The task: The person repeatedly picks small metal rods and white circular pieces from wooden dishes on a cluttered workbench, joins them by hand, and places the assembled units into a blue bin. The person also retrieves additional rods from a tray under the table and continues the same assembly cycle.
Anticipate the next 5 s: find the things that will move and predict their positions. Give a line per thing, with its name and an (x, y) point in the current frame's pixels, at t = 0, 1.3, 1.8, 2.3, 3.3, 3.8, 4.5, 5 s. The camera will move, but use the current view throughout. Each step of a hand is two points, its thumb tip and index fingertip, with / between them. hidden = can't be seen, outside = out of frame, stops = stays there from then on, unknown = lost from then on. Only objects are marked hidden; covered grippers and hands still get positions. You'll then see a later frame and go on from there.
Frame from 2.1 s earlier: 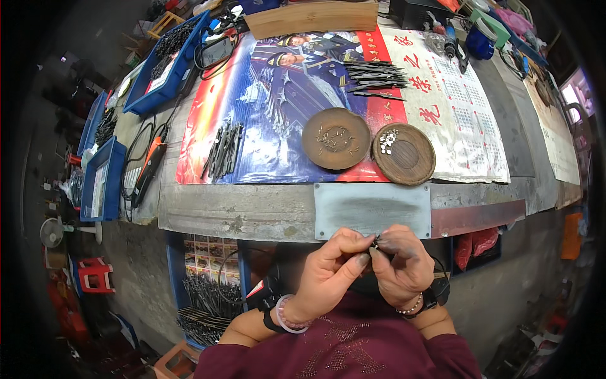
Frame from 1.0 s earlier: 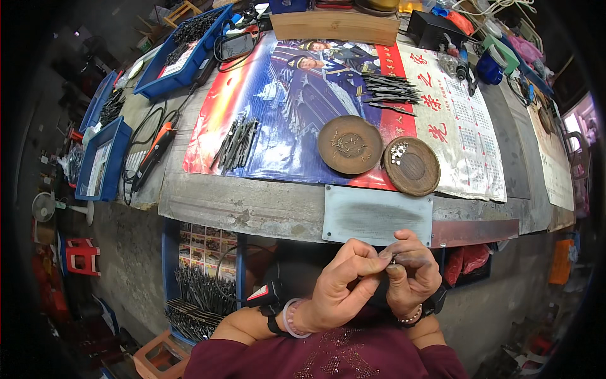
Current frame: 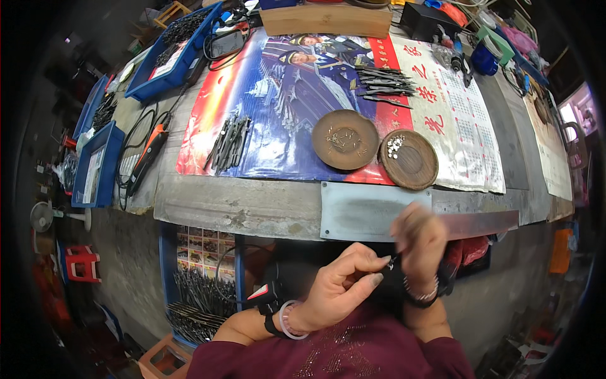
dark metal rod: (391, 262) (373, 213) (369, 208) (396, 209) (374, 248) (372, 261) (362, 251) (360, 245)
left hand: (374, 281)/(387, 262) (356, 222)/(370, 210) (335, 213)/(362, 206) (364, 215)/(387, 208) (364, 267)/(368, 242) (360, 274)/(364, 251) (355, 268)/(360, 243) (351, 264)/(356, 238)
right hand: (413, 219)/(414, 221) (441, 204)/(443, 205) (440, 211)/(443, 214) (443, 212)/(447, 214) (369, 253)/(376, 254) (380, 245)/(373, 255) (362, 257)/(366, 253) (355, 254)/(360, 252)

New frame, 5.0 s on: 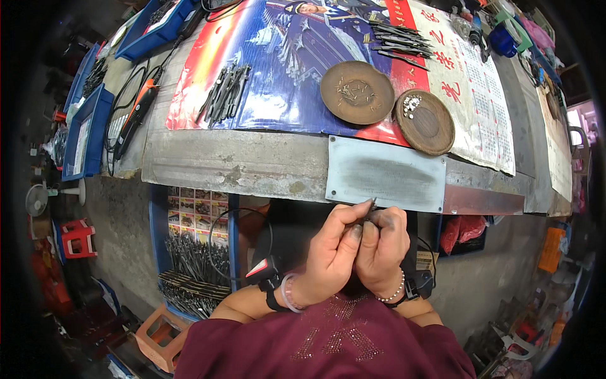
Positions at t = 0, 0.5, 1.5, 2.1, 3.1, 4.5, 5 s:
dark metal rod: (369, 210) (376, 226) (247, 72) (256, 94) hidden hidden hidden
dark metal rod: (404, 60) (404, 60) (404, 60) (404, 60) (409, 63) (386, 224) (377, 230)
left hand: (359, 231)/(366, 203) (360, 247)/(368, 216) (245, 83)/(244, 74) (223, 76)/(219, 59) (387, 69)/(393, 62) (365, 233)/(378, 224) (360, 239)/(366, 232)
right hand: (363, 221)/(369, 219) (366, 229)/(378, 225) (382, 99)/(385, 89) (364, 86)/(363, 81) (432, 211)/(434, 202) (404, 217)/(401, 215) (389, 234)/(394, 226)

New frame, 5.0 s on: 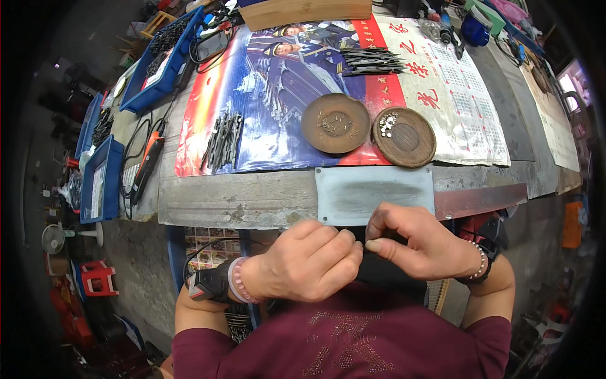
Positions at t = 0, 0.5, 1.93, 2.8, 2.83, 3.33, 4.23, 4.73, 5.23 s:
dark metal rod: (364, 246) (362, 249) (360, 233) (357, 225) (357, 225) (330, 233) (356, 225) (361, 230) (367, 235)
small white disc: hidden hidden hidden (333, 120) (333, 120) (340, 154) (355, 233) hidden hidden
left hand: (348, 257)/(350, 249) (344, 264)/(354, 250) (350, 245)/(360, 232) (349, 236)/(358, 220) (349, 238)/(358, 222) (324, 244)/(333, 226) (348, 239)/(356, 216) (336, 253)/(336, 231) (334, 237)/(329, 215)
right hand: (374, 249)/(378, 241) (370, 253)/(374, 251) (399, 139)/(400, 134) (396, 149)/(397, 141) (390, 147)/(391, 139) (340, 118)/(343, 116) (358, 241)/(364, 230) (358, 248)/(357, 241) (365, 241)/(366, 230)

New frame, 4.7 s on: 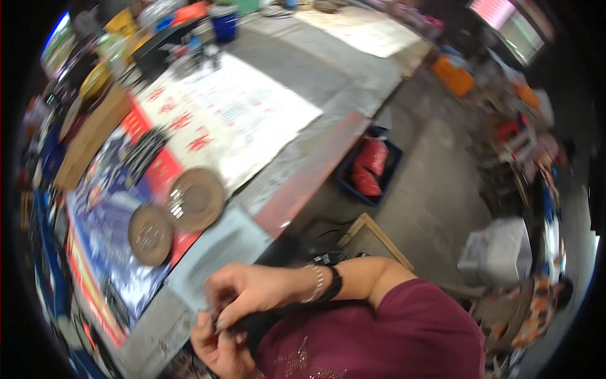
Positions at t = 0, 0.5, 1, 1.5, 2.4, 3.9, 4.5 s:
dark metal rod: (214, 308) (216, 312) (219, 316) (226, 316) (238, 314) (228, 292) (239, 324)
small white disc: hidden hidden hidden hidden (240, 312) (232, 298) (241, 325)
left hand: (223, 331)/(206, 319) (205, 326)/(188, 315) (239, 328)/(214, 314) (259, 315)/(242, 303) (242, 329)/(230, 316) (230, 307)/(225, 284) (246, 336)/(226, 323)
right hand: (222, 324)/(220, 317) (208, 324)/(205, 314) (231, 321)/(227, 313) (228, 306)/(238, 299) (237, 274)/(237, 212) (238, 299)/(240, 288) (230, 325)/(236, 322)

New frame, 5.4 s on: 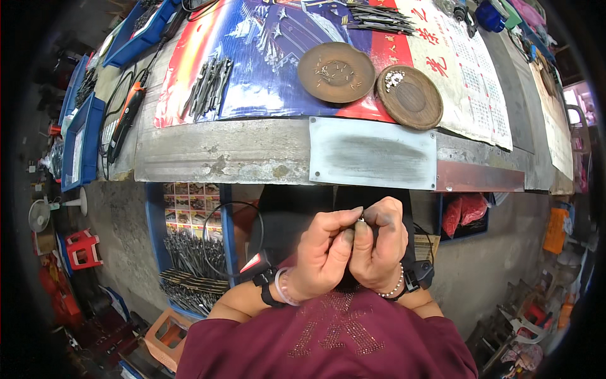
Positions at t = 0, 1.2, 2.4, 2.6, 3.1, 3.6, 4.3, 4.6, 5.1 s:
bunch of dark metal rods: (208, 87) (225, 78) (225, 68) (201, 82) (270, 191) (83, 265) (174, 244) (209, 252) hidden
left hand: (349, 236)/(353, 212) (230, 81)/(204, 68) (235, 75)/(222, 61) (218, 72)/(215, 67) (292, 188)/(262, 153) (46, 273)/(49, 193) (184, 242)/(176, 233) (217, 254)/(204, 248) (215, 261)/(199, 249)
right hand: (359, 217)/(362, 216) (313, 199)/(316, 188) (309, 244)/(310, 231) (307, 184)/(295, 175) (315, 151)/(263, 156) (219, 244)/(208, 226) (260, 320)/(254, 316) (260, 319)/(257, 313) (260, 312)/(252, 310)

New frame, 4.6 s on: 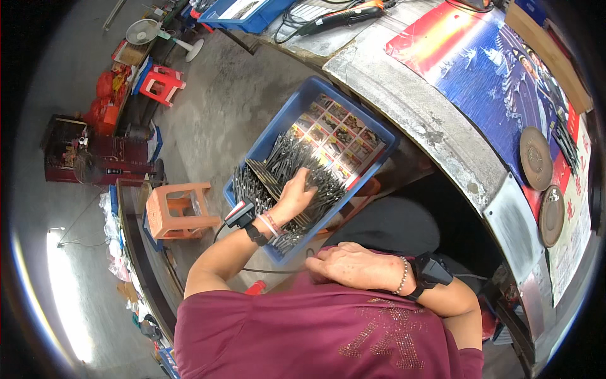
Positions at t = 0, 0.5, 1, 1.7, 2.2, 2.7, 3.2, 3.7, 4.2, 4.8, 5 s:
dark metal rod: hidden hidden hidden hidden (554, 144) (544, 184) (515, 245) (486, 236) (495, 239) (487, 243) (488, 256)
left hand: (316, 188)/(308, 172) (310, 192)/(305, 170) (308, 167)/(320, 164) (524, 135)/(534, 142) (547, 139)/(549, 133) (548, 198)/(548, 193) (502, 251)/(512, 234) (474, 246)/(487, 231) (481, 241)/(494, 236) (479, 245)/(485, 241) (478, 257)/(483, 251)
right hand: (323, 276)/(323, 268) (326, 270)/(321, 262) (335, 260)/(329, 253) (404, 220)/(417, 204) (504, 289)/(503, 282) (528, 281)/(537, 262) (526, 246)/(524, 242) (533, 162)/(538, 163) (537, 163)/(538, 154) (539, 197)/(541, 195) (510, 236)/(512, 233)

